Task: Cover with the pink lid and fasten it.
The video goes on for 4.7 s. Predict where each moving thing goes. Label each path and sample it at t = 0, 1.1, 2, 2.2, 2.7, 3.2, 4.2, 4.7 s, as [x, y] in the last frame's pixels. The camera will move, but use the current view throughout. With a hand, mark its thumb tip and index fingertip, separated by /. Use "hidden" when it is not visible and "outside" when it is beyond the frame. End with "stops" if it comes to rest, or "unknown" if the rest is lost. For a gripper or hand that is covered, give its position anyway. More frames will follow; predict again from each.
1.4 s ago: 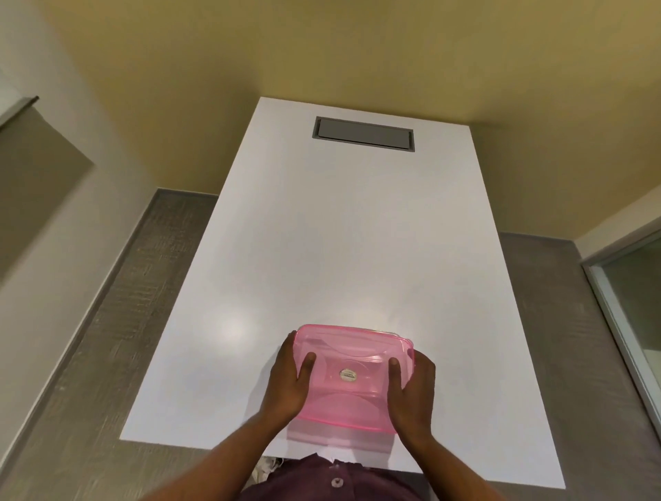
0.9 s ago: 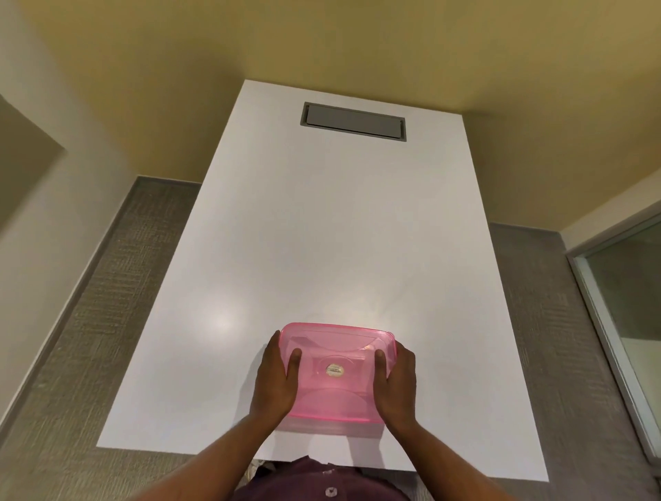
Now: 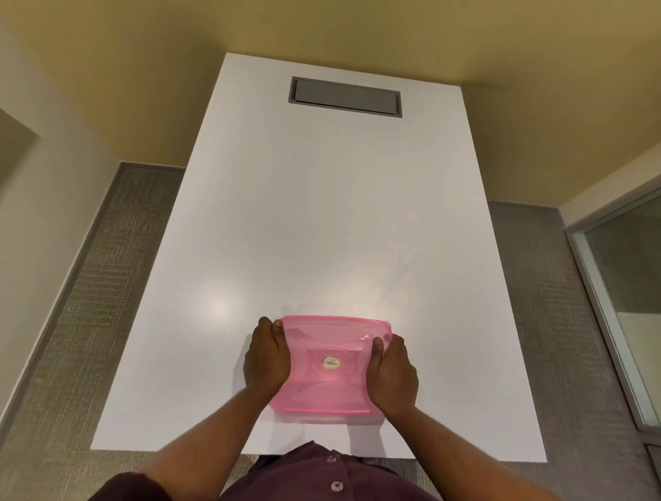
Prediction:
pink translucent lid: [330, 365] [334, 361] [334, 361] [333, 361] [333, 361] [335, 364] [336, 361] [339, 299]
pink plastic container: [329, 371] [329, 371] [329, 371] [329, 371] [329, 371] [329, 371] [334, 364] [338, 307]
left hand: [275, 322]/[274, 340] [278, 323]/[276, 336] [280, 322]/[277, 324] [280, 321]/[277, 323] [281, 321]/[279, 323] [276, 346]/[277, 353] [275, 343]/[280, 343] [281, 280]/[285, 286]
right hand: [379, 340]/[388, 341] [376, 292]/[382, 314] [332, 296]/[348, 313] [311, 298]/[327, 317] [324, 298]/[338, 309] [380, 343]/[393, 343] [387, 340]/[384, 339] [392, 281]/[385, 285]

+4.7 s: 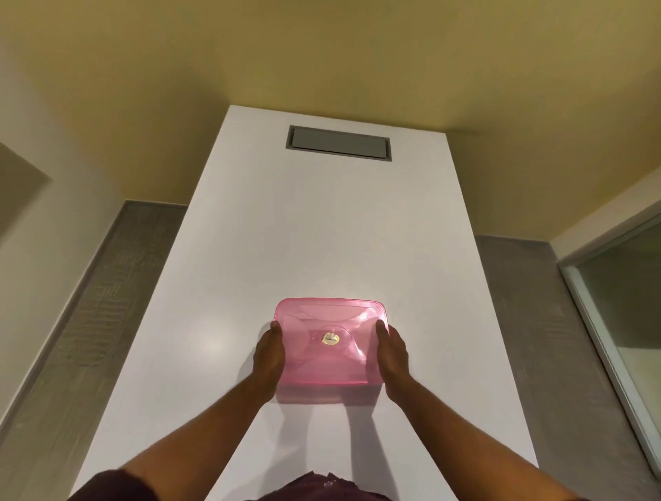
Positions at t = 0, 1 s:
pink translucent lid: [330, 340] [331, 258]
pink plastic container: [330, 347] [331, 264]
left hand: [273, 321]/[278, 327] [283, 239]/[286, 252]
right hand: [382, 322]/[376, 325] [372, 247]/[368, 249]

